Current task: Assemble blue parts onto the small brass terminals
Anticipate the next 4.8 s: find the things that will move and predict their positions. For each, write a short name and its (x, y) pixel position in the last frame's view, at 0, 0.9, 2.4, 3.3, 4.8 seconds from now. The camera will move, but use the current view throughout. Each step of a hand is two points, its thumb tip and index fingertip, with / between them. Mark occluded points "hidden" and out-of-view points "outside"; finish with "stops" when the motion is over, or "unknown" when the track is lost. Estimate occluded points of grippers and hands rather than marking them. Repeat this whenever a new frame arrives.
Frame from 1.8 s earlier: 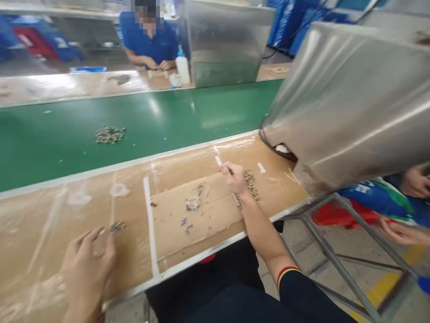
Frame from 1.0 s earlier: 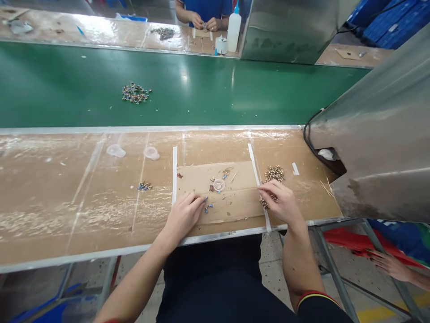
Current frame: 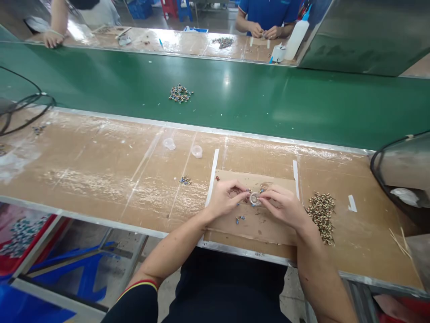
thin wooden toothpick: (258, 195) (257, 193) (266, 195) (276, 192) hidden
small blue part: (249, 191) (242, 186) (253, 196) (248, 190) (250, 192)
small brass terminal: hidden hidden hidden (319, 196) (262, 190)
left hand: (252, 192)/(247, 193) (242, 185)/(244, 186) (251, 196)/(255, 197) (244, 190)/(247, 188) (248, 193)/(251, 192)
right hand: (260, 197)/(258, 200) (259, 195)/(259, 199) (272, 194)/(271, 197) (320, 199)/(315, 197) (261, 193)/(259, 190)

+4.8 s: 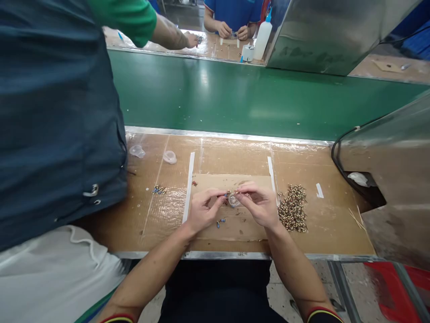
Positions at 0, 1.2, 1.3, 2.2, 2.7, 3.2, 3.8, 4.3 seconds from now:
small blue part: (227, 195) (225, 197) (226, 198) (226, 201) (227, 200) (227, 201) (229, 204) (226, 205)
small brass terminal: (236, 192) (229, 197) (228, 197) (229, 200) (229, 199) (230, 199) stops
left hand: (225, 196)/(228, 195) (225, 199)/(228, 199) (224, 199)/(228, 199) (224, 202)/(227, 204) (227, 201)/(227, 200) (227, 205)/(229, 203) (228, 208)/(233, 207) (226, 207)/(231, 207)
right hand: (236, 195)/(234, 192) (230, 198)/(228, 200) (230, 199)/(227, 201) (229, 202)/(227, 206) (230, 200)/(229, 203) (230, 201)/(228, 201) (229, 205)/(229, 212) (228, 205)/(224, 211)

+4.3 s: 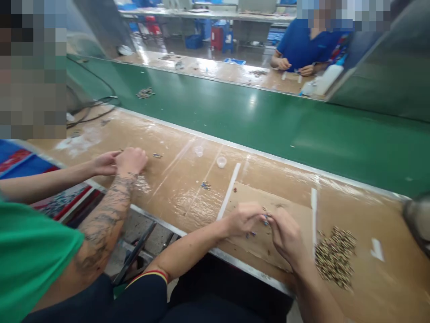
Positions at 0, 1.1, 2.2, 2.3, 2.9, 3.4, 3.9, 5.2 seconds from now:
thin wooden toothpick: hidden (287, 217) (270, 213) (270, 213) (271, 216) (283, 214) (280, 214) (290, 214)
small blue part: (249, 234) (249, 234) (265, 204) (263, 203) (260, 199) (269, 210) (269, 211) (263, 203)
left hand: (265, 220)/(267, 222) (234, 228)/(233, 231) (267, 208)/(261, 207) (266, 207)/(259, 206) (265, 202)/(258, 199) (267, 212)/(269, 214) (267, 212)/(269, 215) (265, 206)/(262, 204)
right hand: (269, 218)/(263, 222) (294, 210)/(291, 215) (271, 213)/(270, 215) (271, 213)/(270, 214) (271, 216)/(271, 221) (291, 214)/(290, 217) (285, 214)/(285, 217) (321, 231)/(319, 230)

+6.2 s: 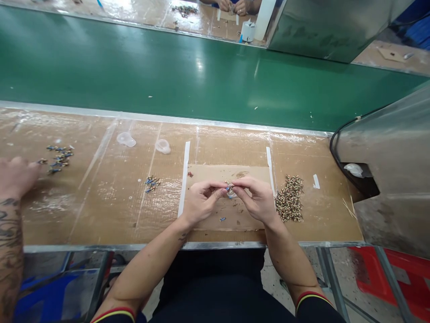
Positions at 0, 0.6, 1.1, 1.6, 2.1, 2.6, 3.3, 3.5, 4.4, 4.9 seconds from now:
thin wooden toothpick: (249, 181) (249, 181) (249, 181) (249, 181) (249, 181) (249, 181) (244, 188) (240, 184) (246, 186) (238, 188)
small blue part: (228, 188) (229, 191) (230, 193) (226, 189) (229, 192) (228, 195) (165, 193) stops
small blue part: (214, 199) (214, 199) (214, 199) (214, 199) (214, 199) (214, 199) (214, 199) (214, 199) (220, 184) (225, 187)
small brass terminal: (232, 186) (231, 190) (232, 192) (235, 185) (232, 190) (231, 194) (168, 190) stops
left hand: (228, 189)/(228, 188) (228, 191)/(229, 192) (228, 194)/(228, 197) (227, 192)/(227, 190) (229, 193)/(230, 193) (228, 197)/(231, 197) (171, 195)/(166, 209) (209, 203)/(210, 204) (221, 187)/(220, 184) (224, 188)/(226, 186)
right hand: (233, 187)/(230, 185) (232, 192)/(240, 191) (232, 195)/(238, 201) (238, 194)/(232, 188) (233, 192)/(229, 196) (230, 196)/(228, 204) (246, 185)/(244, 190) (242, 186)/(240, 186) (247, 181)/(248, 187) (246, 185)/(246, 190)

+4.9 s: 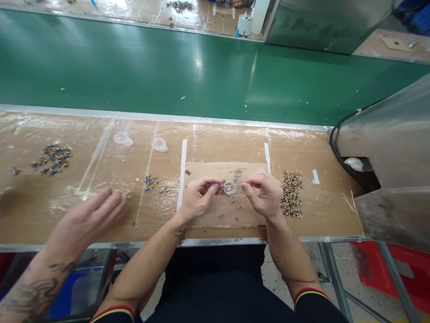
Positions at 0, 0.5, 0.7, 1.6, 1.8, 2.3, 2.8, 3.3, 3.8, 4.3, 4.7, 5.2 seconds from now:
thin wooden toothpick: (234, 185) (234, 185) (234, 184) (232, 184) (232, 184) (232, 183) (246, 179) stops
small blue part: (222, 184) (216, 183) (219, 184) (220, 183) (220, 184) (216, 181) (217, 181) (218, 183) (221, 189) (222, 189) (223, 189) (220, 195)
small brass terminal: hidden hidden hidden hidden hidden hidden hidden (260, 168) (231, 181) (227, 186) (226, 187) (224, 193)
left hand: (221, 185)/(223, 183) (220, 182)/(218, 183) (222, 185)/(219, 183) (223, 183)/(221, 184) (216, 181)/(219, 179) (135, 201)/(141, 189) unknown
right hand: (241, 182)/(242, 187) (241, 182)/(241, 186) (242, 183)/(241, 186) (239, 183)/(239, 187) (236, 184)/(235, 186) (238, 182)/(236, 182) (285, 174)/(284, 173) (259, 171)/(259, 168) (232, 185)/(229, 184) (227, 188)/(225, 188) (226, 188)/(223, 190) (225, 194)/(224, 196)

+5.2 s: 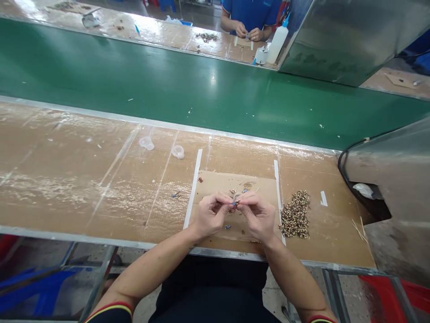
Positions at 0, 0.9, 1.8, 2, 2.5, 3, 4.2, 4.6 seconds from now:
small blue part: (234, 205) (233, 207) (235, 203) (235, 204) (234, 209) (216, 198) (181, 195) (181, 195)
small blue part: (228, 227) (228, 227) (228, 227) (228, 227) (228, 227) (228, 227) hidden (241, 209)
small brass terminal: (236, 203) (236, 206) (238, 202) (237, 202) (237, 208) (213, 199) (180, 192) (180, 192)
left hand: (233, 204)/(231, 207) (232, 207)/(230, 210) (233, 203)/(236, 205) (233, 204)/(236, 206) (233, 209)/(235, 211) (209, 201)/(215, 202) (224, 222)/(224, 228) (237, 209)/(235, 213)
right hand: (239, 204)/(237, 206) (237, 207)/(235, 211) (240, 205)/(234, 202) (241, 204)/(232, 204) (240, 208)/(231, 208) (259, 205)/(246, 197) (247, 190)/(242, 189) (240, 193)/(239, 195)

